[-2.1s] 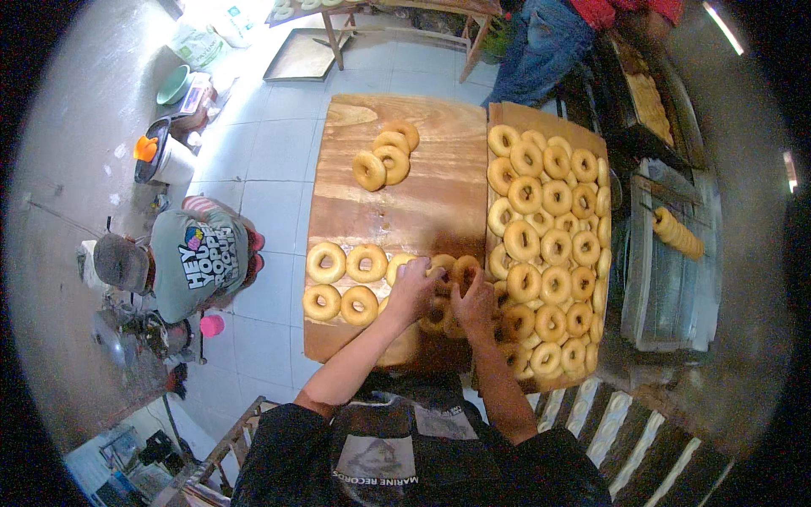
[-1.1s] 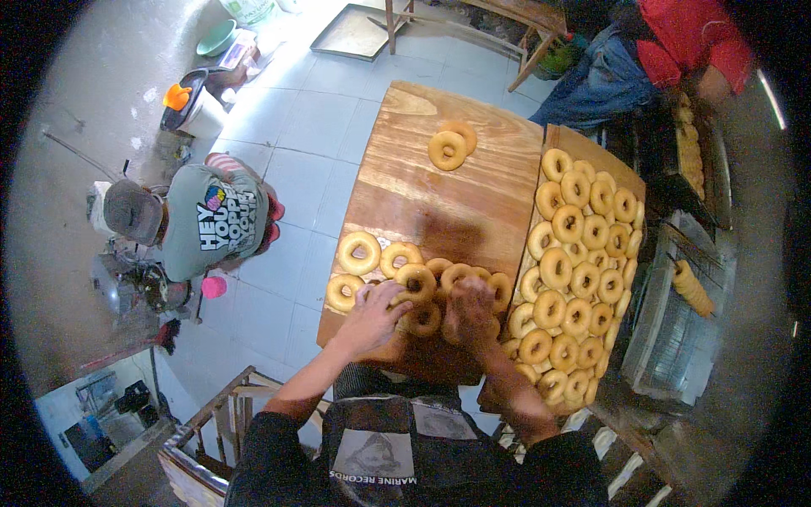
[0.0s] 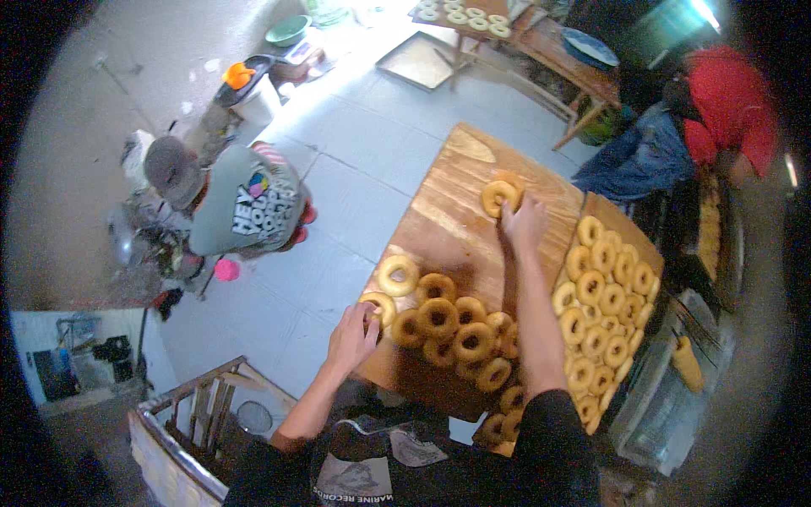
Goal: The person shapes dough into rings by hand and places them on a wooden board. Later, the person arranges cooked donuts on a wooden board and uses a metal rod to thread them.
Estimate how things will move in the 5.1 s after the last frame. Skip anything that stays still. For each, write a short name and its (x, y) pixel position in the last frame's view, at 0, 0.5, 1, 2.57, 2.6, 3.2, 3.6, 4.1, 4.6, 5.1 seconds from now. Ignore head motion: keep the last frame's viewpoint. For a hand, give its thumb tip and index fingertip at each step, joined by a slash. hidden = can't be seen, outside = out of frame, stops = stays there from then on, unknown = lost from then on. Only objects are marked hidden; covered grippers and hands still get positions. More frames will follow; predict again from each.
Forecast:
long metal rod: (675, 335) (675, 335) (675, 335) (675, 335) (675, 335) (692, 383) (665, 395) (532, 326) (493, 276) (539, 325)
stacked row of fried donuts: (687, 364) (687, 364) (687, 364) (687, 364) (687, 364) (689, 380) (665, 390) (534, 299) (505, 243) (506, 229)
fried ring donut: (499, 199) (393, 296) (397, 305) stops
left hand: (377, 318)/(372, 306) (378, 303)/(373, 297) (376, 297)/(373, 284) (361, 277)/(364, 257) (358, 287)/(357, 267) (345, 350)/(333, 338) (280, 346)/(277, 337) (256, 342)/(255, 338) (276, 336)/(276, 336) (298, 304)/(300, 301)
right hand: (512, 202)/(528, 196) (394, 314)/(391, 299) (501, 217)/(508, 221) (649, 331)/(647, 330) (656, 331)/(654, 330) (664, 367)/(661, 361) (597, 442)/(594, 438) (518, 406)/(504, 413) (523, 351)/(516, 359) (591, 444)/(588, 450)

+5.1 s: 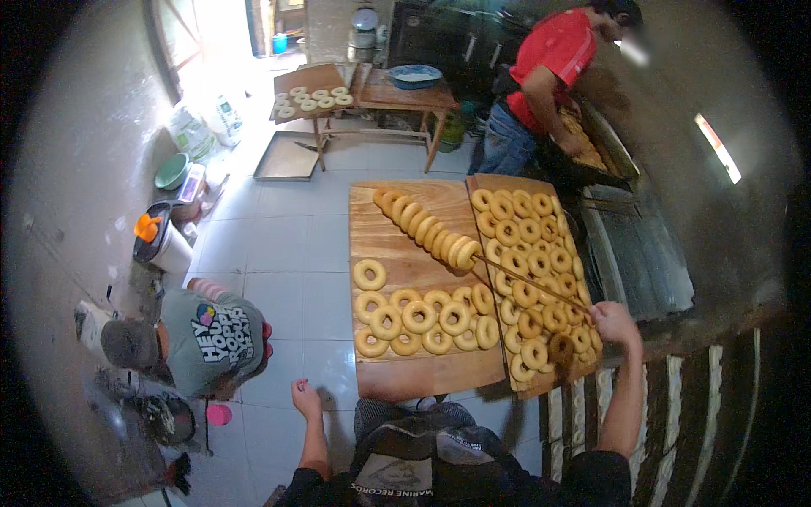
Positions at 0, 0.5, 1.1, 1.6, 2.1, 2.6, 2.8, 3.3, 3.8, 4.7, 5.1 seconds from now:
long metal rod: (488, 262) (658, 255) (624, 227) hidden hidden hidden hidden hidden hidden hidden hidden
fried ring donut: (455, 318) (455, 318) (455, 318) (455, 318) (453, 323) (421, 320) (421, 320) (421, 320) hidden hidden hidden
fried ring donut: hidden hidden (465, 269) (465, 269) (468, 274) (402, 262) (407, 264) (400, 270) stops
fried ring donut: hidden hidden hidden (462, 257) (462, 257) (462, 257) (462, 257) (467, 264) (430, 265) stops
fried ring donut: hidden hidden hidden hidden hidden (457, 256) (457, 256) (457, 256) (457, 256) (458, 276) (454, 270)
left hand: (304, 384)/(304, 382) (332, 330)/(330, 325) (426, 357)/(415, 343) (419, 292)/(412, 290) (443, 292)/(442, 289) (396, 284)/(394, 276) (404, 277)/(403, 266) (396, 280)/(397, 272) (431, 296)/(424, 279) (435, 291)/(432, 277) (429, 289)/(426, 276)
right hand: (592, 309)/(596, 317) (679, 320)/(672, 333) (601, 222)/(603, 226) (512, 246)/(506, 241) (475, 276)/(476, 255) (437, 288)/(435, 273) (484, 259)/(484, 243) (479, 275)/(479, 255) (453, 274)/(454, 256) (467, 276)/(466, 263) (457, 266)/(454, 251)

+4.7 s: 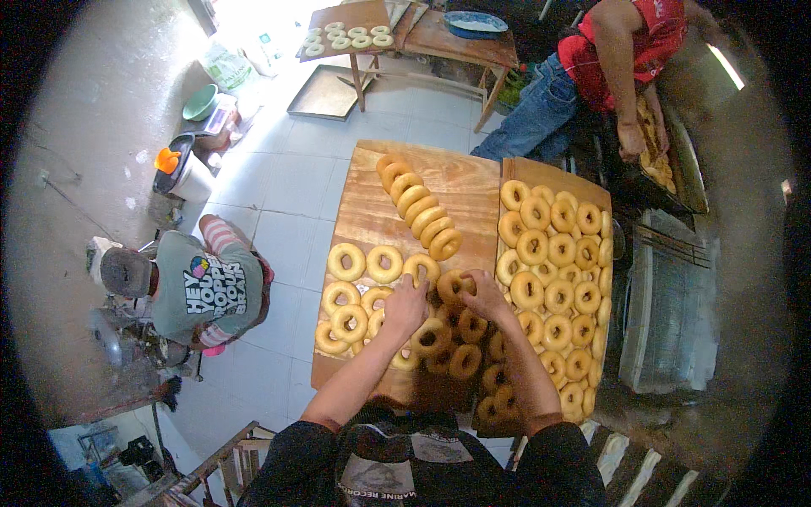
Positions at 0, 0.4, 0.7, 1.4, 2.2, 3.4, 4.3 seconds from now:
fried ring donut: (445, 243) (445, 243) (445, 243) (455, 284) (418, 274) hidden hidden
fried ring donut: (437, 232) (437, 232) (437, 232) (440, 233) (381, 268) hidden hidden
fried ring donut: hidden (430, 222) (430, 222) (430, 222) (421, 247) (389, 286) hidden
fried ring donut: hidden hidden hidden (419, 212) (419, 212) (418, 218) (356, 276)
left hand: (420, 302)/(423, 283) (415, 296)/(417, 279) (417, 300)/(418, 276) (439, 241)/(433, 225) (373, 295)/(377, 282) (387, 302)/(390, 297) (348, 277)/(335, 270)
right hand: (465, 292)/(470, 274) (459, 273)/(461, 254) (464, 258)/(465, 240) (467, 286)/(480, 269) (431, 257)/(423, 239) (428, 223)/(429, 201) (390, 255)/(395, 237)

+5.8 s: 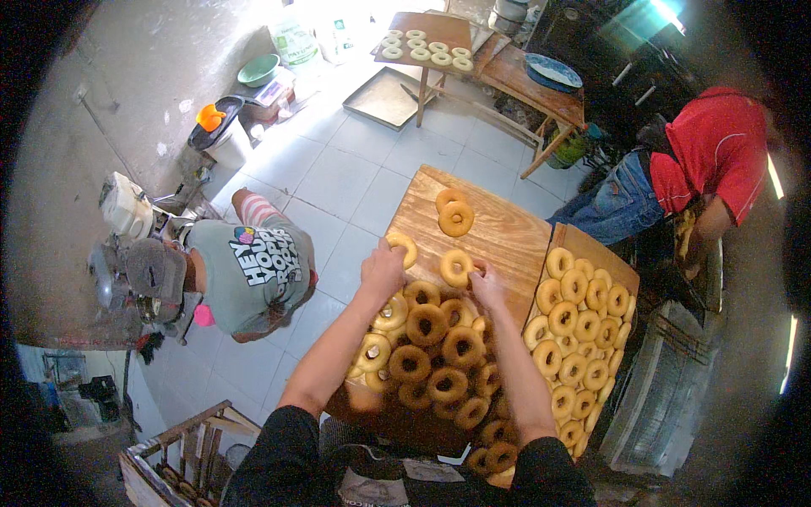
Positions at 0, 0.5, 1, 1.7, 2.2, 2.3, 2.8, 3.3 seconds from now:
fried ring donut: (456, 267) (431, 262) (436, 262) (441, 267) stops
fried ring donut: (456, 219) (449, 220) (473, 273) (463, 283) (470, 282) stops
browned ring donut: (451, 202) (451, 202) (451, 202) (488, 227) (502, 286) (503, 293) (506, 301) (506, 301)
left hand: (399, 268)/(407, 251) (419, 281)/(430, 266) (434, 247)/(439, 238) (451, 230)/(454, 216) (456, 292)/(465, 282) (451, 305)/(461, 293) (423, 405)/(429, 402) (448, 441)/(455, 431)
right hand: (473, 271)/(472, 265) (462, 219)/(469, 201) (484, 277)/(496, 255) (483, 229)/(499, 219) (502, 299)/(504, 287) (501, 308)/(503, 295) (525, 462)/(526, 461) (511, 454)/(509, 451)

